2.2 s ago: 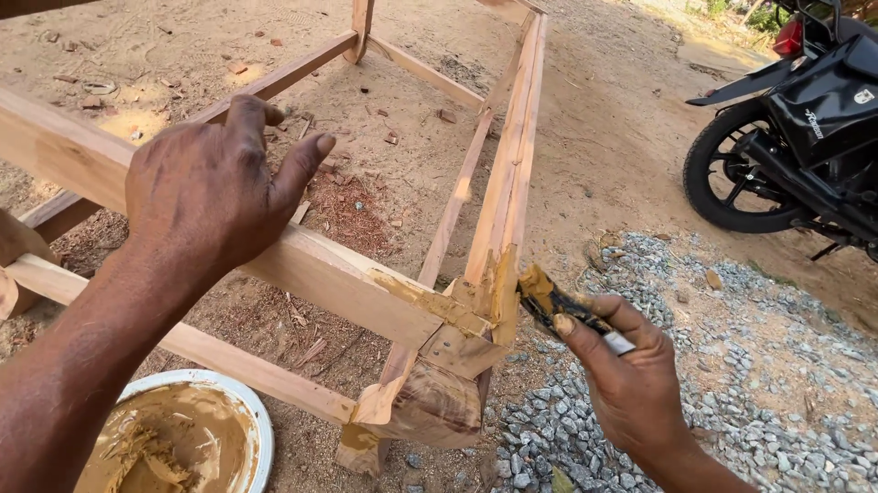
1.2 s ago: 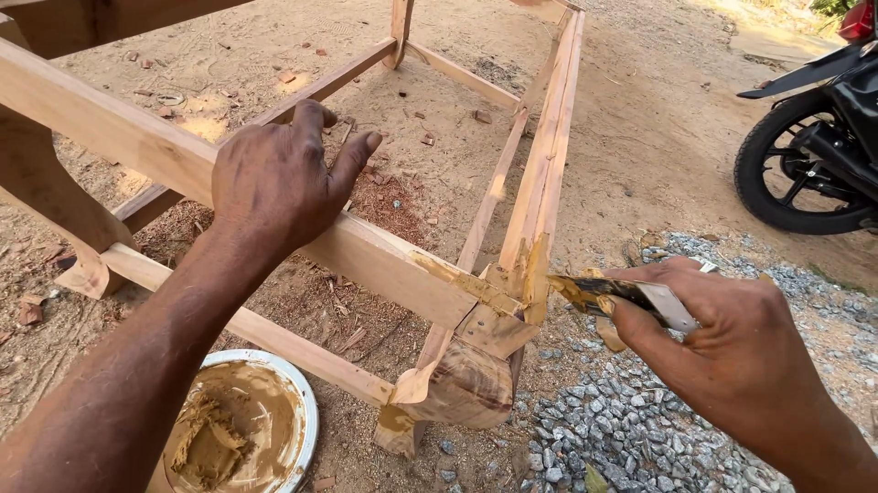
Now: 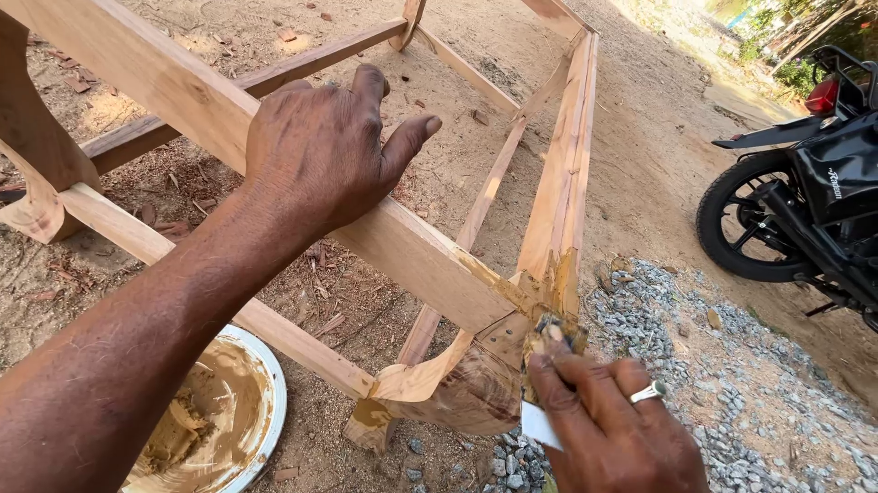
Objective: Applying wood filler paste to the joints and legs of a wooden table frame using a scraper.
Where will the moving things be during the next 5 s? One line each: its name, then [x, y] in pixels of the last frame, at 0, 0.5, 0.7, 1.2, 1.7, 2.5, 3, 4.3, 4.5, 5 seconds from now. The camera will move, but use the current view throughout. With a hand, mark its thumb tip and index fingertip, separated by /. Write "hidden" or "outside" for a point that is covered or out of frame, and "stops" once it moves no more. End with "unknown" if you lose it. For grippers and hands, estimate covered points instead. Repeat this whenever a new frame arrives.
dark metal scraper with white grip: [543, 383] [694, 349] [653, 339] [565, 299] [644, 353] [541, 378] [725, 324] [628, 296] [565, 281] [535, 253]
left hand: [427, 124]/[371, 99] [420, 125]/[363, 99] [425, 126]/[364, 103] [420, 126]/[360, 101] [424, 126]/[368, 101] [424, 129]/[371, 99] [430, 127]/[376, 105] [415, 123]/[369, 113] [403, 121]/[361, 118] [379, 103]/[342, 102]
right hand: [544, 419]/[534, 379] [674, 373]/[666, 349] [656, 344]/[636, 310] [608, 299]/[536, 296] [673, 364]/[613, 345] [549, 398]/[543, 362] [721, 340]/[720, 285] [617, 313]/[635, 326] [548, 286]/[572, 300] [518, 259]/[541, 290]

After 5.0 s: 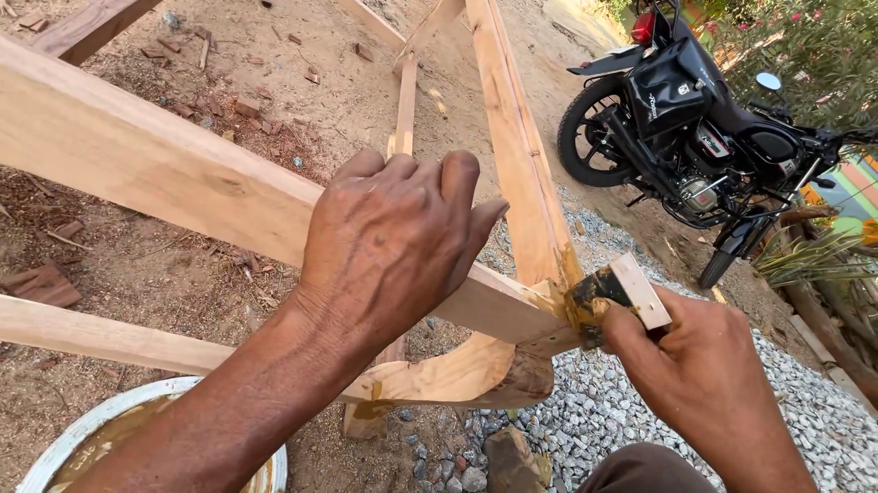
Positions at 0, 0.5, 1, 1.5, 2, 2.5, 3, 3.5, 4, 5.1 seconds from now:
dark metal scraper with white grip: [616, 300] [643, 305] [616, 299] [641, 317] [645, 268] [647, 284] [667, 266] [733, 323] [638, 444] [603, 404]
left hand: [501, 206]/[445, 201] [493, 202]/[437, 189] [499, 209]/[443, 191] [502, 213]/[449, 199] [512, 222]/[458, 198] [514, 218]/[458, 193] [522, 220]/[471, 192] [506, 223]/[456, 200] [512, 242]/[463, 224] [508, 246]/[470, 228]
right hand: [607, 311]/[626, 331] [649, 315]/[656, 338] [617, 311]/[637, 338] [647, 322]/[663, 351] [655, 280]/[632, 276] [657, 294]/[633, 289] [677, 279]/[655, 272] [741, 323]/[734, 315] [649, 455]/[621, 440] [600, 417]/[608, 374]

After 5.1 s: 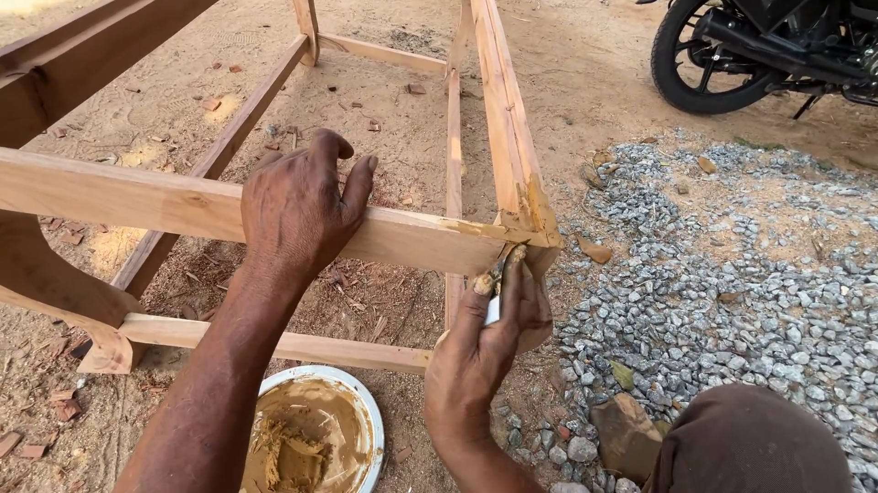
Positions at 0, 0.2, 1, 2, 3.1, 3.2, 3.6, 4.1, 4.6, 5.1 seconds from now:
dark metal scraper with white grip: [497, 285] [471, 273] [526, 329] [464, 278] [561, 286] [538, 286] [459, 299] [503, 234] [511, 194] [594, 173]
left hand: [370, 163]/[340, 157] [368, 162]/[340, 154] [361, 162]/[333, 159] [367, 164]/[342, 156] [361, 159]/[335, 150] [362, 159]/[337, 148] [364, 159]/[338, 149] [355, 152]/[331, 151] [353, 152]/[326, 147] [358, 150]/[330, 141]
right hand: [480, 291]/[512, 262] [451, 276]/[494, 247] [529, 343]/[511, 318] [443, 284]/[487, 256] [554, 305]/[566, 267] [525, 302]/[533, 265] [463, 314]/[461, 275] [514, 212]/[482, 202] [517, 193]/[478, 205] [605, 207]/[579, 206]

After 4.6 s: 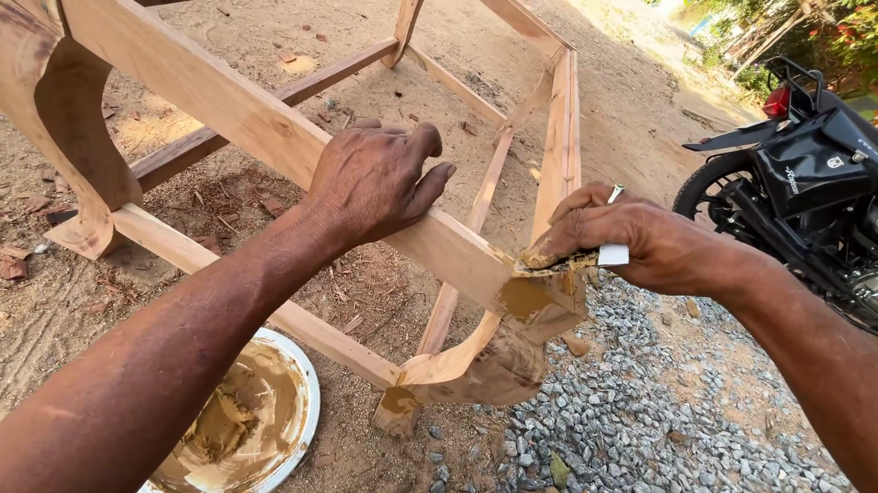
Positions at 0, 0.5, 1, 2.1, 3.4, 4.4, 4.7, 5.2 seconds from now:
dark metal scraper with white grip: [573, 260] [653, 271] [593, 368] [560, 324] [557, 355] [529, 331] [501, 338] [530, 345]
left hand: [448, 168]/[425, 154] [453, 168]/[430, 151] [455, 172]/[431, 157] [460, 172]/[435, 154] [454, 166]/[431, 147] [448, 161]/[428, 139] stops
right hand: [578, 262]/[540, 259] [653, 306]/[629, 296] [611, 378]/[588, 368] [567, 366]/[544, 343] [551, 373]/[550, 329] [530, 359]/[538, 311] [516, 363]/[511, 314] [522, 364]/[514, 329]

